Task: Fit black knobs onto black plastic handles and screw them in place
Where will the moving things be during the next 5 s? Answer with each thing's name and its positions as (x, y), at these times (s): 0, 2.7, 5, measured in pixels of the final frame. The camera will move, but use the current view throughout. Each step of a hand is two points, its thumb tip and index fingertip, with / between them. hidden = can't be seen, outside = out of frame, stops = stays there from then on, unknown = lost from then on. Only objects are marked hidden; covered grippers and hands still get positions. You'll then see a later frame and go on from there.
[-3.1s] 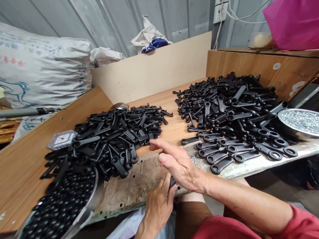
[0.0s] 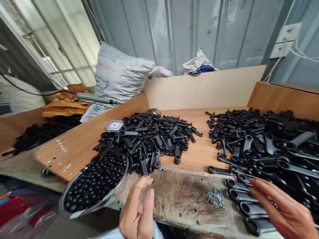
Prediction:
left hand: (148, 192)/(148, 180) (171, 190)/(170, 181) outside
right hand: (241, 188)/(234, 179) (188, 145)/(190, 142) outside

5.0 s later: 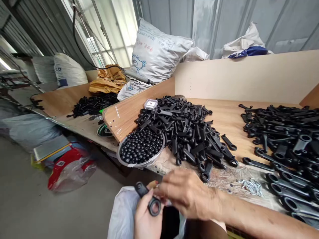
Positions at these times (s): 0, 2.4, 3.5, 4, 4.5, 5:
black plastic handle: (148, 198) (223, 196) (309, 218) (286, 207) (317, 212) (316, 208)
left hand: (154, 191)/(155, 186) (236, 188)/(236, 191) outside (302, 210)/(280, 191) outside/(307, 190) (318, 215)/(307, 188)
right hand: (165, 194)/(158, 191) (244, 143)/(244, 140) outside outside outside outside/(318, 213)

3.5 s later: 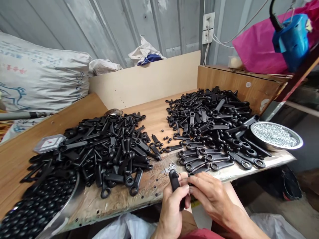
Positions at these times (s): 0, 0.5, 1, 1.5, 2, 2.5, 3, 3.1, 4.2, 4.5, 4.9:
black plastic handle: (176, 188) (171, 185) (176, 181) (180, 176) (177, 173) (158, 182) hidden hidden hidden hidden hidden
black round knob: (190, 184) (180, 179) (184, 178) (185, 174) (188, 166) (165, 181) hidden hidden hidden hidden hidden
left hand: (186, 183)/(189, 179) (174, 184)/(174, 171) (177, 186)/(173, 167) (182, 180)/(175, 164) (181, 174)/(183, 165) (155, 188)/(158, 174) unknown
right hand: (191, 186)/(185, 189) (182, 181)/(178, 177) (185, 176)/(182, 180) (185, 170)/(185, 177) (196, 162)/(189, 165) (183, 175)/(177, 165) (135, 181)/(132, 171) (139, 184)/(137, 177) (194, 139)/(195, 138) (168, 139)/(168, 140) (166, 138)/(168, 136)

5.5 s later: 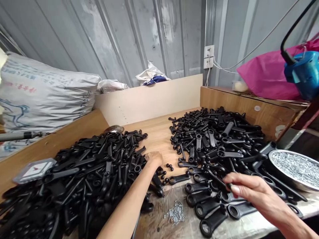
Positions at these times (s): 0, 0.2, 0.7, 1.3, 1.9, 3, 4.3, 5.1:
black plastic handle: (159, 161) (159, 159) (159, 153) outside outside outside outside outside
black round knob: (229, 187) (250, 208) outside outside hidden outside outside outside
left hand: (165, 155)/(162, 152) (164, 155)/(160, 153) (163, 148)/(161, 150) outside outside outside/(186, 218) outside outside
right hand: (231, 190)/(225, 187) (250, 210)/(243, 206) outside/(257, 238) outside outside outside outside outside

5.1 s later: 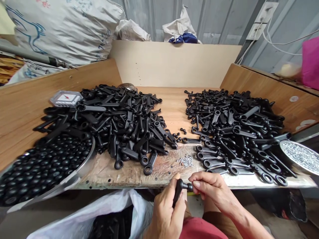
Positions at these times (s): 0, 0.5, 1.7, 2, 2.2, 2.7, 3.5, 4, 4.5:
black plastic handle: (151, 163) (151, 163) (151, 163) (151, 163) (150, 163) (154, 167) (199, 179) (197, 183) (202, 185)
black round knob: hidden hidden hidden hidden hidden (205, 153) (222, 180) (216, 179) (210, 181)
left hand: (177, 192)/(178, 174) (167, 185)/(174, 188) unknown
right hand: (192, 182)/(190, 187) (157, 172)/(145, 157) (191, 129)/(190, 132) (186, 132)/(185, 134) (186, 132)/(184, 135) (207, 155)/(200, 152) (227, 181)/(216, 178) (220, 178)/(209, 177) (212, 176)/(206, 184)

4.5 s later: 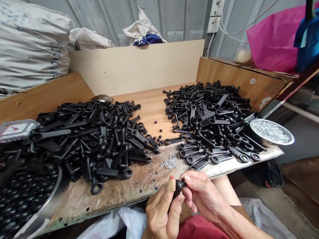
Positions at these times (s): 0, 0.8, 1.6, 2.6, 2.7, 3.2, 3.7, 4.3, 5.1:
black plastic handle: hidden hidden hidden (116, 198) (112, 196) (146, 192) (174, 187) (168, 194) (177, 190)
black round knob: hidden hidden hidden hidden hidden (163, 171) (193, 183) (194, 188) (194, 183)
left hand: (174, 197)/(172, 179) (150, 188)/(154, 194) (155, 155)/(164, 152) (105, 227)/(102, 207) (102, 226)/(102, 200) (149, 196)/(152, 183) (174, 182)/(179, 173) (169, 188)/(177, 199) (182, 192)/(176, 176)
right hand: (184, 177)/(181, 187) (135, 177)/(129, 170) (228, 102)/(230, 95) (156, 134)/(158, 132) (155, 134)/(156, 133) (167, 173)/(160, 169) (196, 185)/(188, 179) (196, 186)/(190, 182) (197, 177)/(189, 182)

